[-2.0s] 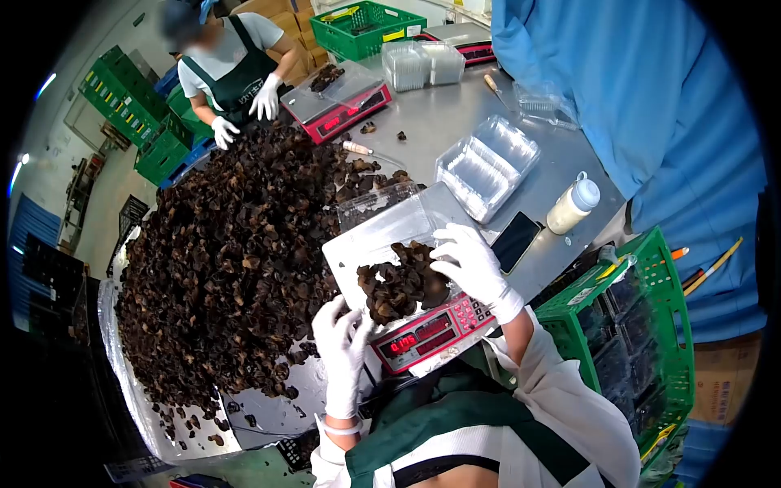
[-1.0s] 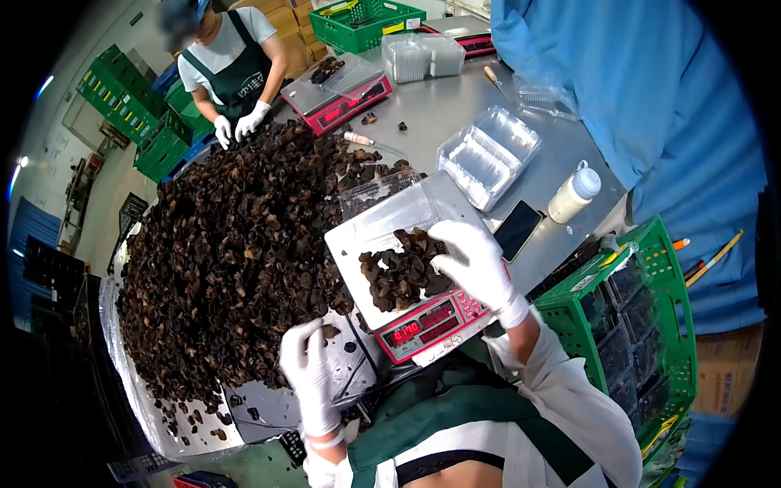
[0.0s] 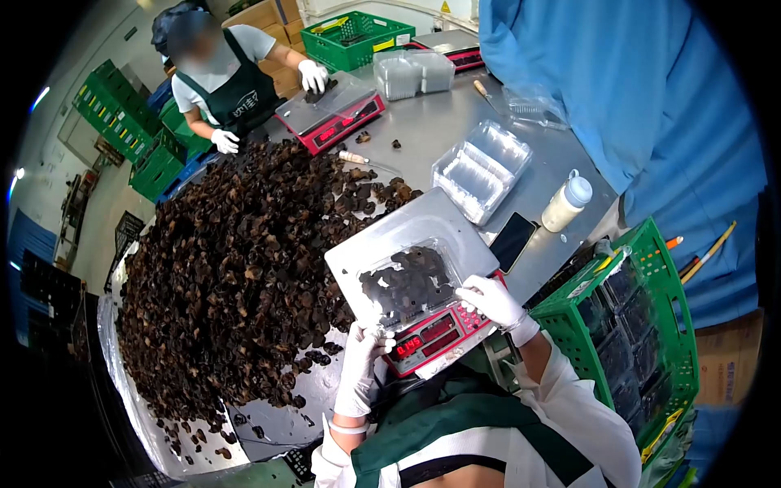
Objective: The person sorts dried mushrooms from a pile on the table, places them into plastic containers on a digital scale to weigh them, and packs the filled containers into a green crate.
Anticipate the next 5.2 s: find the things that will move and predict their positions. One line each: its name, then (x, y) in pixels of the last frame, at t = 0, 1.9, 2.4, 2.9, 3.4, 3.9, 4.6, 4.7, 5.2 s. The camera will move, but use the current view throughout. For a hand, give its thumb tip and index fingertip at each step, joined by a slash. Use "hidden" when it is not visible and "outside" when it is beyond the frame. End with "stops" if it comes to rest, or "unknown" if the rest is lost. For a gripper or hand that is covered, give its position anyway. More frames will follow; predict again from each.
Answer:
clear plastic clamshell container of mushrooms: (409, 284) hidden (585, 317) (585, 317) hidden hidden hidden hidden hidden
clear plastic clamshell container: hidden hidden hidden hidden hidden (484, 166) (417, 260) (409, 268) (399, 275)

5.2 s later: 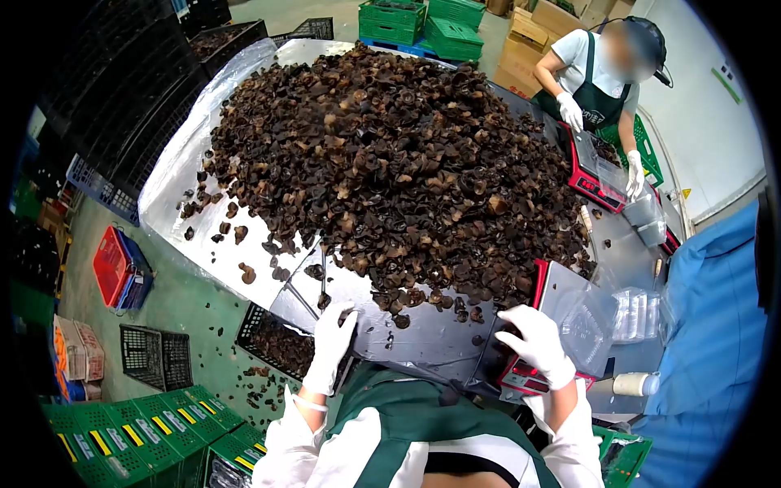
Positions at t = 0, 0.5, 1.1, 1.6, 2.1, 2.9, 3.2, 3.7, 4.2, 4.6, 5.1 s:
small bunch of dried mushrooms: hidden hidden hidden hidden hidden hidden hidden (456, 333) (453, 329) (430, 350) (426, 358)
left hand: (354, 315)/(351, 307) (389, 315)/(389, 293) (390, 310)/(383, 286) (395, 316)/(387, 297) (392, 321)/(385, 308) (367, 320)/(369, 318) (368, 320)/(370, 320) (368, 321)/(370, 320) (273, 331)/(268, 316) (423, 343)/(427, 330) (410, 328)/(409, 318)
right hand: (499, 336)/(504, 317) (413, 264)/(413, 229) (396, 259)/(369, 215) (400, 262)/(372, 219) (404, 280)/(389, 252) (451, 343)/(441, 331) (420, 304)/(419, 273) (462, 330)/(459, 313) (467, 317)/(459, 309) (453, 326)/(425, 327) (460, 330)/(462, 317)

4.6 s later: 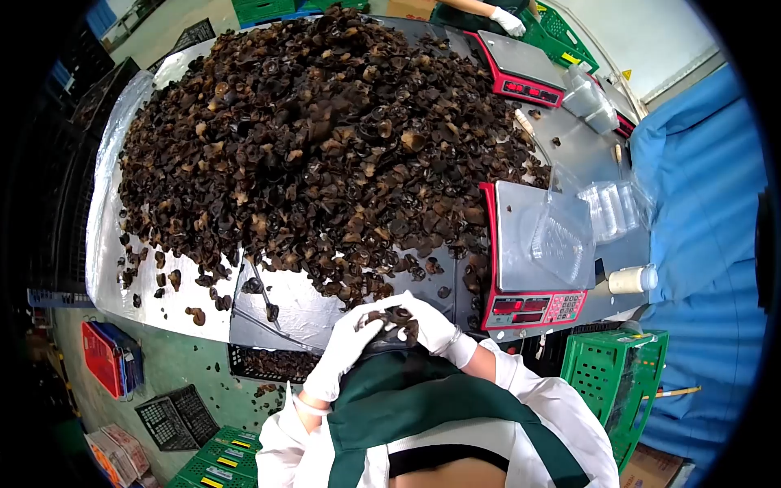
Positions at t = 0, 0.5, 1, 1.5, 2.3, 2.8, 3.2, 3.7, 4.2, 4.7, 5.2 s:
small bunch of dried mushrooms: (395, 322) (396, 330) (396, 330) (396, 330) (396, 330) (396, 330) (396, 330) (404, 327) (388, 324) (394, 315) (375, 295)
small handful of dried mushrooms: hidden hidden hidden hidden hidden hidden (425, 263) (435, 287) (427, 297) (454, 291) (435, 299)
left hand: (381, 323)/(381, 306) (363, 311)/(358, 300) (364, 336)/(363, 325) (367, 307)/(365, 290) (343, 324)/(343, 313) (291, 321)/(290, 315) (360, 330)/(361, 312) (400, 318)/(399, 288) (386, 331)/(379, 313) (394, 325)/(398, 302) (378, 289)/(381, 281)
right hand: (406, 294)/(376, 305) (417, 293)/(413, 278) (420, 292)/(417, 285) (405, 293)/(406, 284) (392, 266)/(392, 255) (366, 297)/(362, 277) (432, 263)/(435, 257) (431, 299)/(426, 274) (426, 304)/(426, 285) (442, 289)/(440, 282) (434, 304)/(432, 287)

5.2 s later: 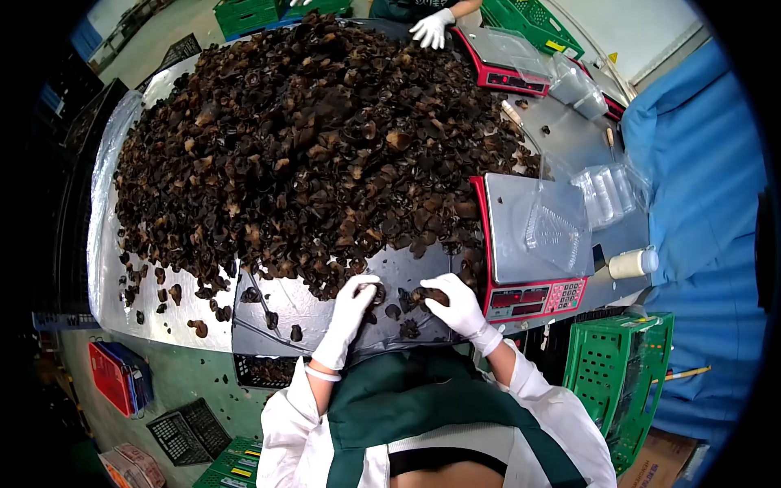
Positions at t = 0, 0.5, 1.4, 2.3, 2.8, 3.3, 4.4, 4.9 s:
small bunch of dried mushrooms: (372, 296) (346, 288) (548, 207) (548, 246) (548, 246) (548, 246) hidden hidden
small handful of dried mushrooms: (431, 296) (416, 293) (570, 237) (576, 251) (563, 265) (563, 265) hidden hidden
left hand: (374, 290)/(376, 282) (312, 280)/(344, 269) (550, 204)/(547, 194) (470, 254)/(470, 233) (371, 333)/(366, 325) (255, 322)/(254, 317) (297, 186)/(270, 162) (376, 263)/(373, 232)
right hand: (430, 301)/(427, 284) (413, 285)/(400, 281) (570, 237)/(575, 225) (545, 261)/(544, 249) (405, 337)/(389, 302) (324, 386)/(302, 356) (403, 159)/(424, 115) (396, 228)/(402, 185)

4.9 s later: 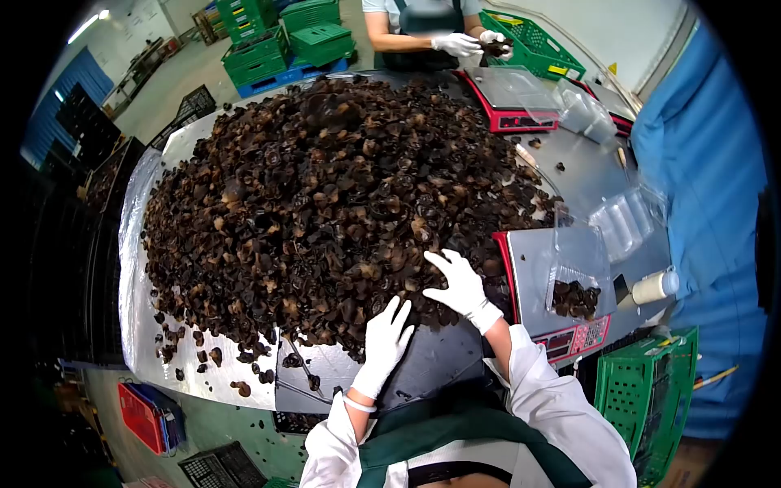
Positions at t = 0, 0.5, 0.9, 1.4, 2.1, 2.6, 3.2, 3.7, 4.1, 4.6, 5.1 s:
handful of dried mushrooms: hidden hidden hidden hidden (409, 379) (411, 387) (389, 373) (413, 355) (525, 300) (604, 282) (600, 275)
handful of dried mushrooms: hidden hidden hidden hidden (468, 366) (458, 375) (467, 344) (469, 345) (595, 300) (610, 273) (597, 265)
left hand: (410, 328)/(405, 301) (396, 368)/(391, 349) (397, 390)/(389, 372) (407, 401)/(404, 384) (401, 364)/(400, 360) (421, 406)/(410, 382) (389, 375)/(387, 364) (392, 350)/(418, 332) (517, 287)/(538, 280) (620, 295)/(621, 275) (615, 285)/(614, 269)
right hand: (426, 295)/(429, 254) (427, 380)/(410, 361) (465, 381)/(461, 353) (465, 393)/(459, 376) (476, 340)/(476, 332) (454, 396)/(453, 356) (471, 332)/(465, 323) (492, 325)/(465, 315) (614, 283)/(598, 270) (624, 259)/(608, 250) (615, 256)/(596, 246)

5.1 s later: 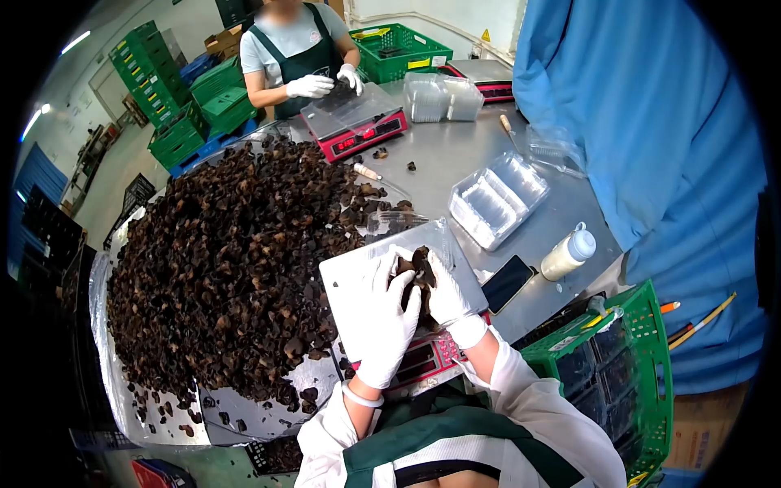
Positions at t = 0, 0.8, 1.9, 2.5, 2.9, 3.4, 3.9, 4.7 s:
handful of dried mushrooms: (403, 283) (398, 285) (387, 306) (387, 306) (387, 306) hidden hidden hidden
handful of dried mushrooms: (420, 268) (419, 272) (419, 280) (415, 299) (415, 299) hidden hidden hidden
brown mushroom piece: hidden hidden (356, 293) (230, 424) hidden hidden hidden hidden
few dried mushroom pieces: hidden hidden hidden hidden hidden (291, 405) (282, 395) (289, 368)
left hand: (419, 292)/(408, 273) (409, 295)/(401, 286) (351, 303)/(352, 295) (223, 426)/(228, 421) (244, 464)/(247, 470) (234, 437)/(228, 432) (246, 417)/(242, 412) (254, 398)/(249, 393)
right hand: (431, 253)/(404, 250) (428, 257)/(401, 258) (408, 304)/(402, 267) (429, 309)/(431, 298) (415, 274)/(415, 261) (297, 407)/(298, 397) (280, 394)/(274, 387) (294, 349)/(274, 357)

